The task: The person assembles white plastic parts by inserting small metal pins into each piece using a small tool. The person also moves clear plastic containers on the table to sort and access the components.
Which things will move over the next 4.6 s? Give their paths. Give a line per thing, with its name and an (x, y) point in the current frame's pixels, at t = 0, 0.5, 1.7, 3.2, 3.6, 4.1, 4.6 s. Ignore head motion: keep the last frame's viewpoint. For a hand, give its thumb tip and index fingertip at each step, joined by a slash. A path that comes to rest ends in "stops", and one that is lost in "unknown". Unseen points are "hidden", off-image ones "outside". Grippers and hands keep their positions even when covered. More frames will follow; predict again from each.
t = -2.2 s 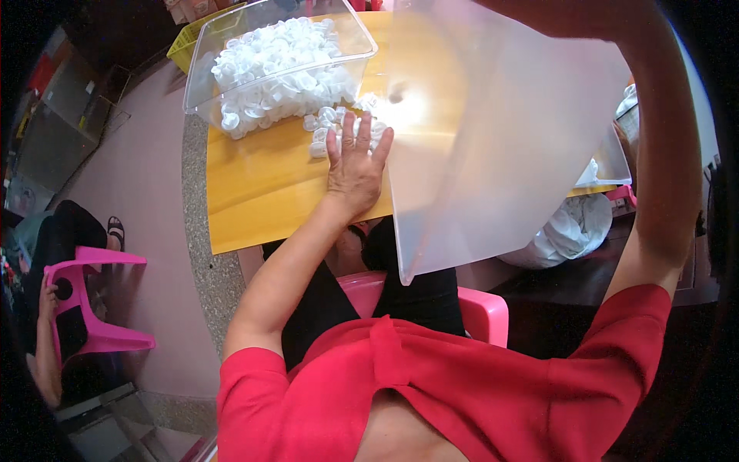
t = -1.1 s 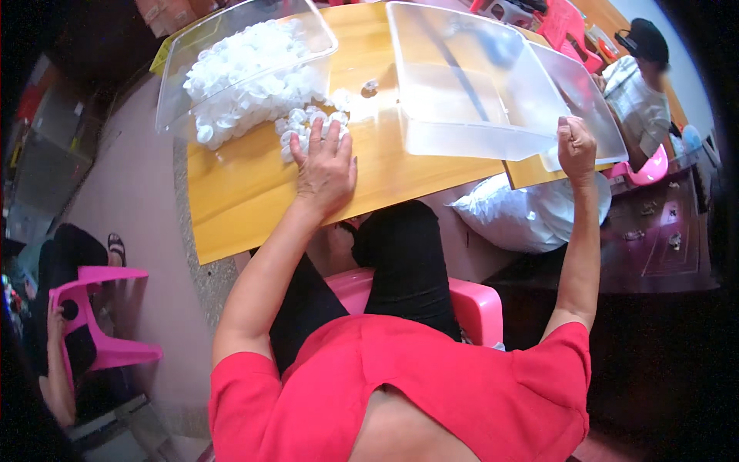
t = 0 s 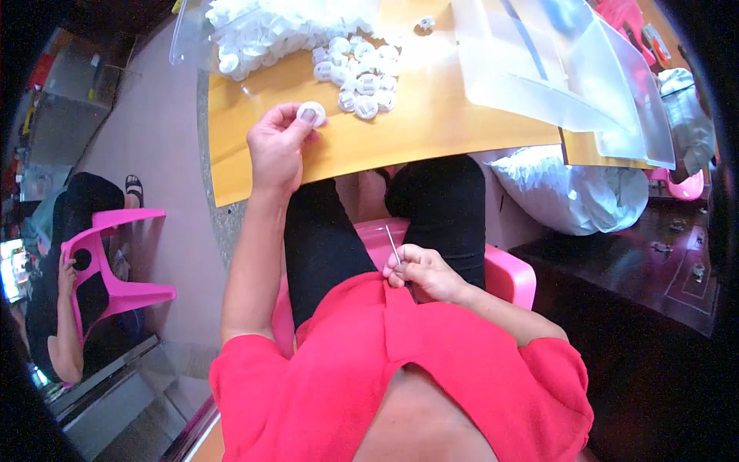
small screwdriver with clear handle: (395, 249) (377, 217) (356, 230) (357, 220) (397, 232) (355, 220) (397, 226)
round white plastic part: (311, 114) (356, 229) (335, 226) (341, 220) stops
left hand: (311, 112)/(312, 108) (357, 240)/(356, 211) (322, 235)/(334, 203) (331, 226)/(337, 199) stops
right hand: (395, 267)/(391, 267) (362, 232)/(364, 224) (376, 246)/(357, 224) (374, 240)/(363, 210) (371, 244)/(364, 213) (372, 241)/(360, 211) (378, 236)/(367, 206)

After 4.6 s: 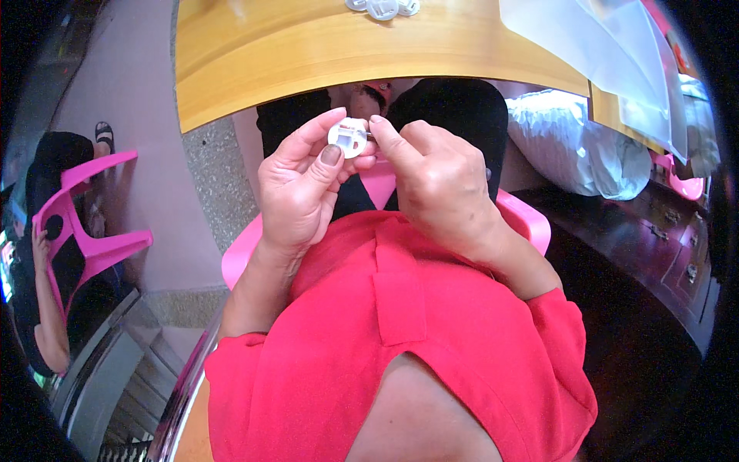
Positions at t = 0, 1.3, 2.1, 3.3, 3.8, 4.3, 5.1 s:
small screwdriver with clear handle: (421, 152) (441, 161) (436, 165) (429, 181) (381, 156) (388, 155) (450, 174)
round white plastic part: (348, 137) (361, 151) (363, 153) (363, 152) (366, 151) (361, 153) (384, 170)
left hand: (334, 146)/(340, 109) (351, 160)/(359, 126) (351, 154)/(360, 130) (365, 166)/(365, 139) (366, 160)/(366, 134) (347, 156)/(365, 130) (379, 165)/(393, 154)
right hand: (394, 164)/(384, 123) (397, 173)/(397, 134) (394, 172)/(395, 136) (396, 183)/(398, 171) (413, 177)/(404, 159) (429, 179)/(405, 154) (418, 191)/(420, 178)

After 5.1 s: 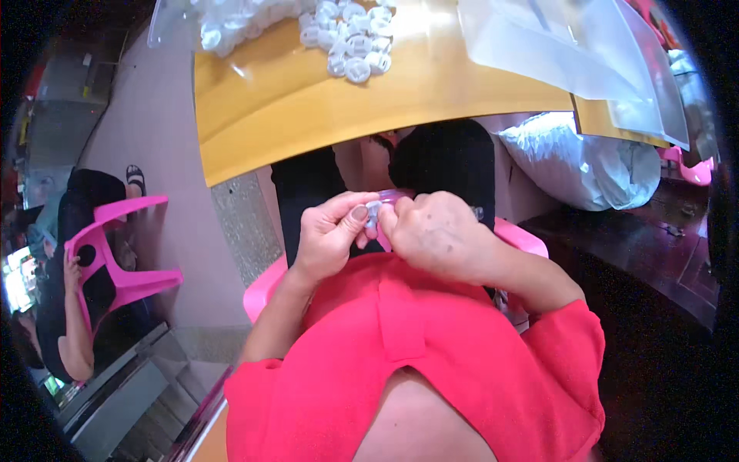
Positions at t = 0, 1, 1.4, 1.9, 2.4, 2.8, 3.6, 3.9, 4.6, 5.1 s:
small screwdriver with clear handle: (430, 213) (393, 185) (416, 155) (392, 198) (373, 213) (370, 207) (371, 203) (372, 196) (373, 200) (398, 206)
round white plastic part: (358, 70) (359, 68) (393, 154) (386, 212) (352, 201) (349, 202) (351, 204) (353, 196) (358, 202) (364, 206)
left hand: (366, 211)/(379, 201) (353, 74)/(359, 57) (389, 154)/(389, 145) (377, 209)/(383, 186) (345, 218)/(347, 179) (342, 221)/(343, 179) (348, 219)/(349, 185) (347, 211)/(348, 174) (358, 216)/(358, 183) (361, 220)/(364, 190)
right hand: (402, 230)/(403, 219) (415, 206)/(412, 193) (409, 172)/(410, 147) (393, 208)/(388, 206) (398, 231)/(375, 207) (398, 219)/(369, 199) (393, 217)/(367, 196) (401, 214)/(372, 187) (391, 223)/(384, 196) (405, 224)/(398, 210)

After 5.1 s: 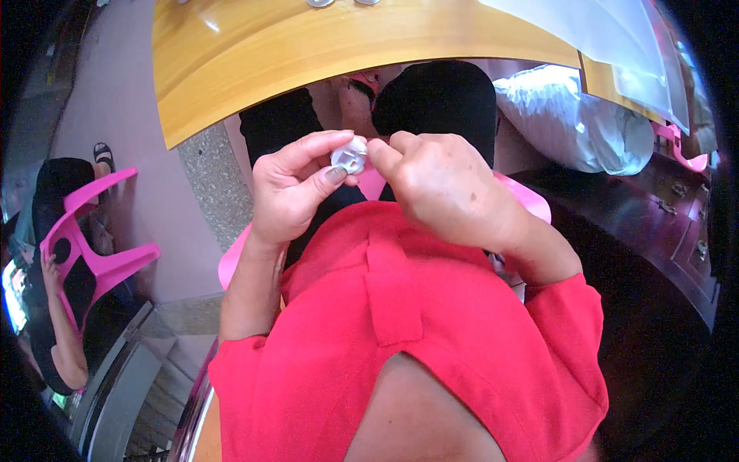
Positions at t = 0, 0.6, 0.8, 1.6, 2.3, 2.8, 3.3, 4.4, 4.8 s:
small screwdriver with clear handle: (390, 155) (425, 165) (427, 162) (361, 143) (353, 156) (385, 163) (418, 172) (429, 195) (442, 216)
round white plastic part: (349, 156) (345, 150) (347, 154) (337, 139) (339, 146) (337, 147) (345, 164) (337, 178) (349, 202)
left hand: (346, 174)/(349, 137) (343, 167)/(343, 129) (344, 169)/(347, 136) (339, 154)/(334, 119) (345, 159)/(341, 125) (334, 160)/(337, 121) (338, 166)/(347, 143) (313, 181)/(336, 144) (327, 204)/(354, 169)
right hand: (399, 177)/(390, 160) (383, 172)/(383, 139) (389, 174)/(390, 151) (382, 159)/(366, 154) (373, 177)/(377, 168) (373, 176)/(380, 165) (385, 184)/(393, 171) (393, 205)/(378, 166) (398, 226)/(391, 191)

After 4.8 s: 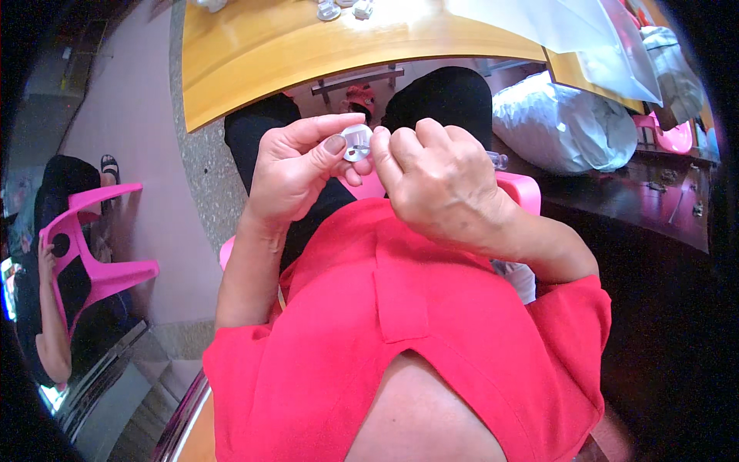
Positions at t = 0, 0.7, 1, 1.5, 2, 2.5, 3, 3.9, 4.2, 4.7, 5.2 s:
small screwdriver with clear handle: (434, 154) (436, 150) (427, 135) (420, 113) (398, 119) (390, 126) (394, 97) (369, 78) (366, 91) (363, 116) (358, 112)
round white plastic part: (356, 142) (362, 146) (361, 148) (344, 112) hidden hidden hidden hidden hidden hidden hidden
round white plastic part: (329, 12) (329, 12) (329, 12) (329, 12) (329, 12) (321, 20) (339, 76) (348, 104) (353, 111) (338, 101) (341, 102)
left hand: (337, 139)/(360, 118) (356, 145)/(369, 126) (359, 143)/(371, 130) (345, 113)/(347, 97) outside (323, 26)/(322, 7) (317, 82)/(328, 61) (339, 112)/(345, 90) (343, 117)/(346, 92) (333, 117)/(333, 80) (339, 116)/(338, 84)
right hand: (398, 168)/(389, 134) (391, 167)/(405, 161) (390, 166)/(404, 159) (402, 129)/(397, 117) (418, 135)/(416, 128) (414, 146)/(407, 136) (377, 86)/(363, 88) (371, 100)/(369, 93) (367, 102)/(358, 94) (389, 137)/(364, 109) (390, 129)/(365, 99)

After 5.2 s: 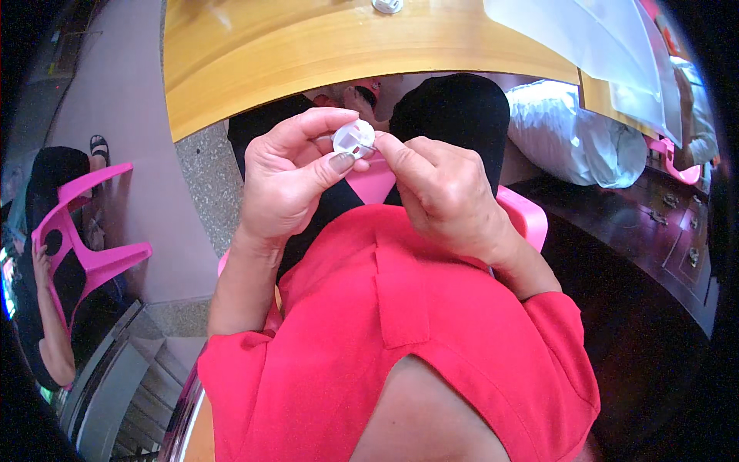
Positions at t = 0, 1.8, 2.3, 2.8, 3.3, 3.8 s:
small screwdriver with clear handle: (373, 148) (379, 152) (437, 158) (434, 157) (376, 131) (370, 140)
round white plastic part: (353, 140) (364, 153) (363, 139) (360, 145) (356, 129) (356, 133)
left hand: (351, 160)/(352, 115) (357, 159)/(364, 132) (353, 144)/(361, 118) (352, 151)/(360, 114) (351, 139)/(353, 104) (353, 143)/(354, 109)
right hand: (408, 168)/(383, 137) (412, 173)/(406, 150) (401, 165)/(405, 155) (394, 167)/(398, 150) (398, 157)/(381, 135) (385, 168)/(388, 156)

